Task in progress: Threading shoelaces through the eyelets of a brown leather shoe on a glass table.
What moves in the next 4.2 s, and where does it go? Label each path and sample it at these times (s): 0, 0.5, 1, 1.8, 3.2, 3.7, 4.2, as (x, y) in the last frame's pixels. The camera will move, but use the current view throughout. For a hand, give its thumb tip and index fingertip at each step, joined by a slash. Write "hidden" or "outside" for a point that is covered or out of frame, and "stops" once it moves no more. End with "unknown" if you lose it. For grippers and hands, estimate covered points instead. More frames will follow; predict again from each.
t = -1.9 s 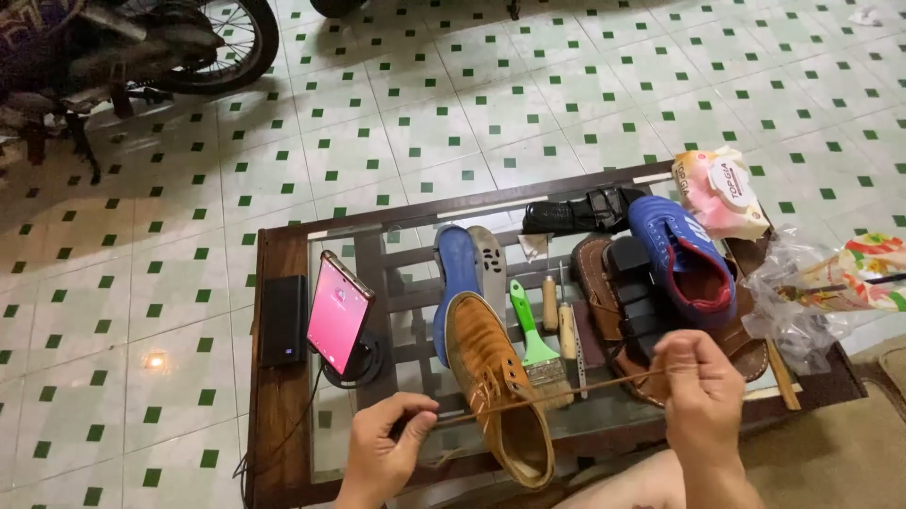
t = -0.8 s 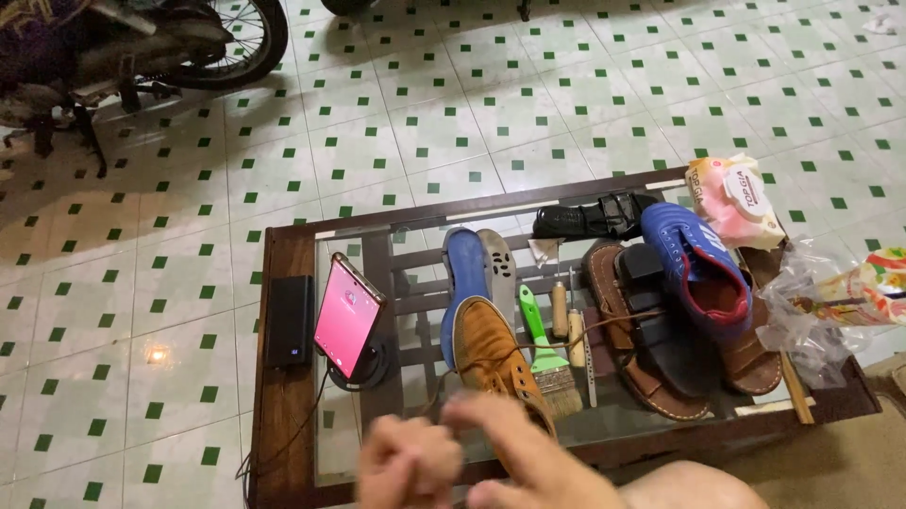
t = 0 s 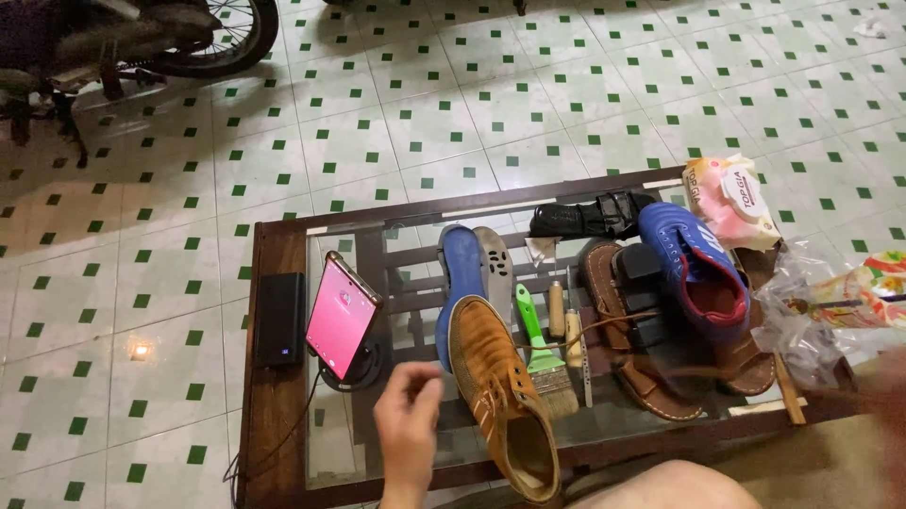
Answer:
brown shoelace: (665, 370) (652, 334) (645, 333) (643, 332) (457, 401) (460, 405) (464, 411)
left hand: (434, 388)/(441, 387) (495, 402)/(488, 389) (477, 408)/(482, 388) (477, 408)/(480, 386) (367, 497)/(365, 498) unknown
right hand: (663, 414)/(638, 400) (521, 387)/(521, 384) (501, 393)/(491, 385) (486, 391)/(482, 385) (524, 382)/(506, 357) (518, 376)/(508, 354) (546, 394)/(561, 398)

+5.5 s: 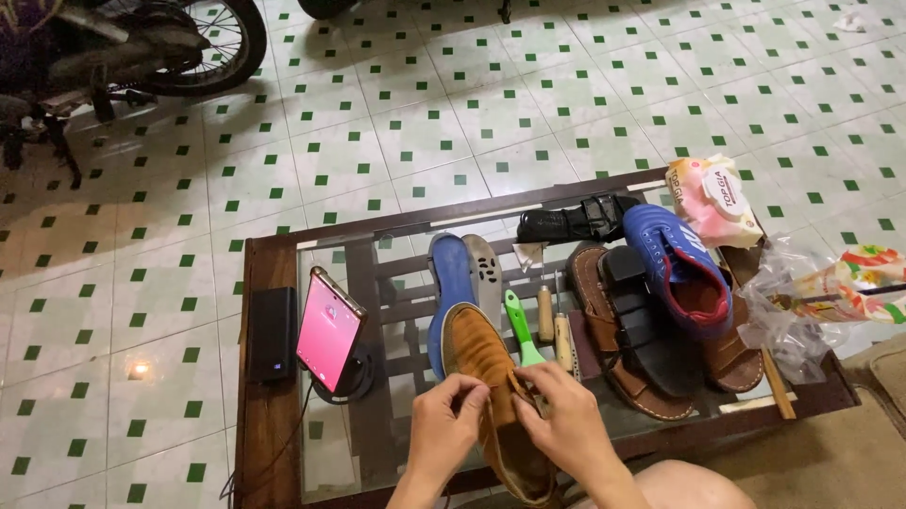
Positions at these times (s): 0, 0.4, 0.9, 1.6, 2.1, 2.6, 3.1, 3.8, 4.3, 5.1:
brown shoelace: (477, 389) (504, 381) (509, 377) (513, 374) (543, 368) (539, 362) (530, 371) (562, 424) (581, 453) (559, 429)
left hand: (483, 389)/(486, 399) (503, 385)/(505, 383) (505, 381)/(504, 379) (511, 384)/(511, 378) (488, 383)/(461, 362) (469, 385)/(453, 369) (438, 397)/(436, 390) (489, 245)/(478, 159) (546, 153)/(639, 76) (524, 195)/(544, 203)
right hand: (518, 401)/(514, 373) (530, 383)/(521, 375) (526, 385)/(512, 376) (518, 366)/(517, 375) (675, 325)/(656, 339) outside outside (633, 257)/(602, 245) (555, 262)/(526, 274) (554, 262)/(541, 282)

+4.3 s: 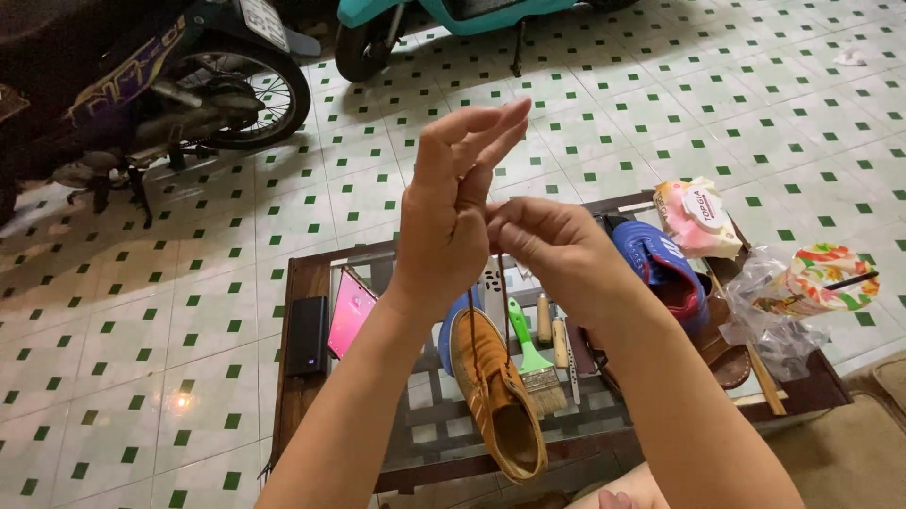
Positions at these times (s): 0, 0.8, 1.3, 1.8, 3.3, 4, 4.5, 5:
brown shoelace: (507, 346) (505, 349) (493, 361) (494, 366) (488, 347) (508, 363) (503, 372) (511, 367)
left hand: (472, 153)/(499, 106) (473, 185)/(491, 194) (477, 199)/(479, 190) (479, 206)/(477, 195) (455, 192)/(457, 187) (484, 387)/(488, 384) (500, 382)/(501, 382) (509, 377)/(507, 379)
right hand: (494, 228)/(476, 238) (498, 232)/(490, 245) (506, 175)/(491, 187) (490, 195)/(479, 197) (475, 242)/(460, 249) (499, 401)/(504, 372) (529, 379)/(517, 369) (526, 384)/(516, 371)

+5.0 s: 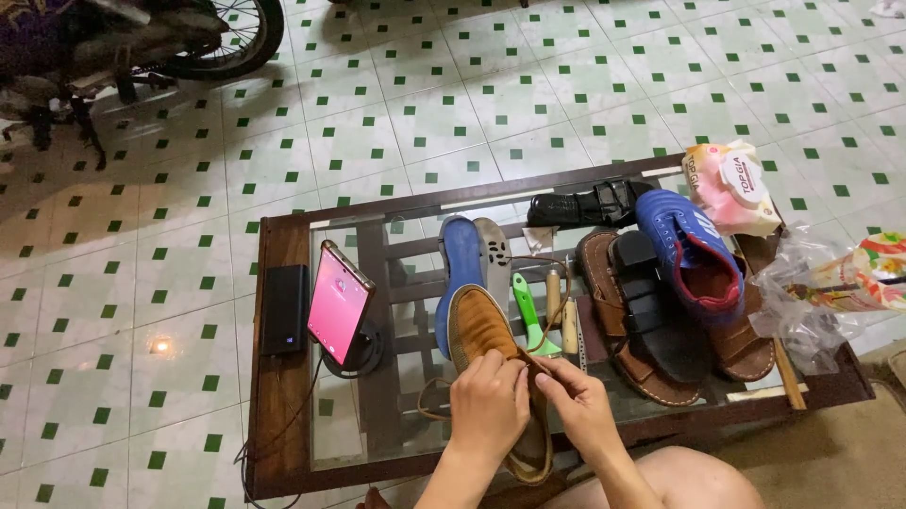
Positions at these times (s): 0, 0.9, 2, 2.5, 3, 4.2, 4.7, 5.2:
brown shoelace: (525, 359) (525, 365) (507, 366) (507, 366) (493, 368) (486, 375) (480, 377) (491, 374)
left hand: (523, 370)/(520, 372) (511, 387)/(478, 354) (498, 399)/(484, 383) (495, 399)/(482, 380) (487, 399)/(476, 382) (455, 388)/(464, 394) (338, 497)/(356, 479) unknown
right hand: (540, 376)/(528, 360) (714, 394)/(711, 390) (531, 258)/(528, 262) (519, 258)/(523, 253) (502, 384)/(510, 384) (504, 395)/(519, 362) (523, 401)/(547, 381) (513, 401)/(521, 379)

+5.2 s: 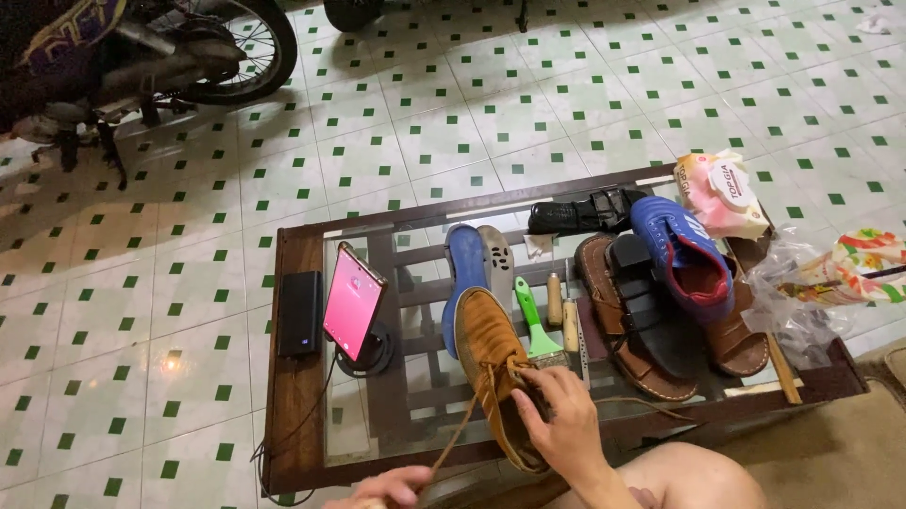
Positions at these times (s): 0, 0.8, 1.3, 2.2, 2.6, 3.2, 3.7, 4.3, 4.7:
brown shoelace: (496, 373) (520, 362) (535, 363) (523, 369) (520, 366) (527, 376) (533, 419) (494, 375) (491, 375)
right hand: (516, 392)/(523, 372) (541, 376)/(532, 370) (548, 368)/(536, 370) (599, 374)/(592, 360) (556, 364)/(558, 368) (855, 413)/(805, 403) (665, 409)/(643, 419) (507, 388)/(516, 392) (500, 390)/(512, 397)

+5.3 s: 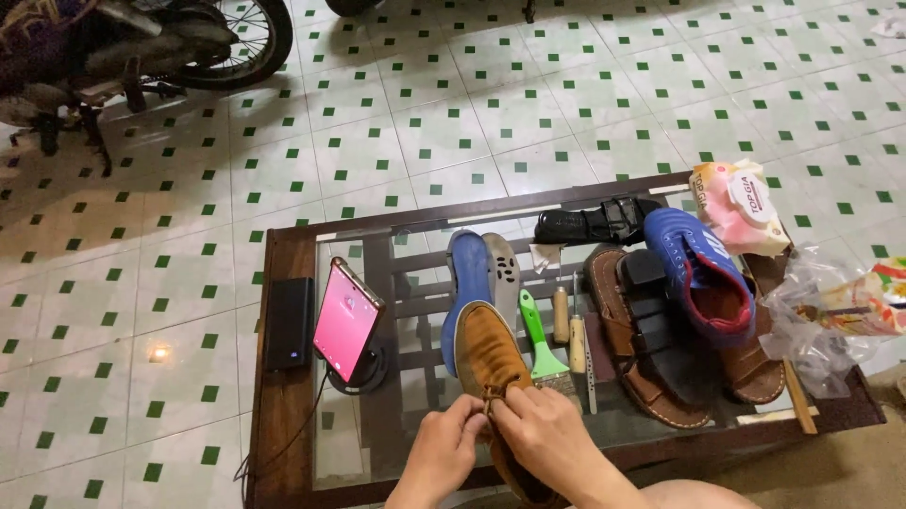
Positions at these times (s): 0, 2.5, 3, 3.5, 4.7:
brown shoelace: (491, 396) (498, 405) (499, 404) (506, 408) (496, 401)
right hand: (497, 407)/(507, 420) (580, 395)/(591, 416) (599, 391)/(603, 412) (606, 387)/(610, 408) (528, 407)/(525, 409)

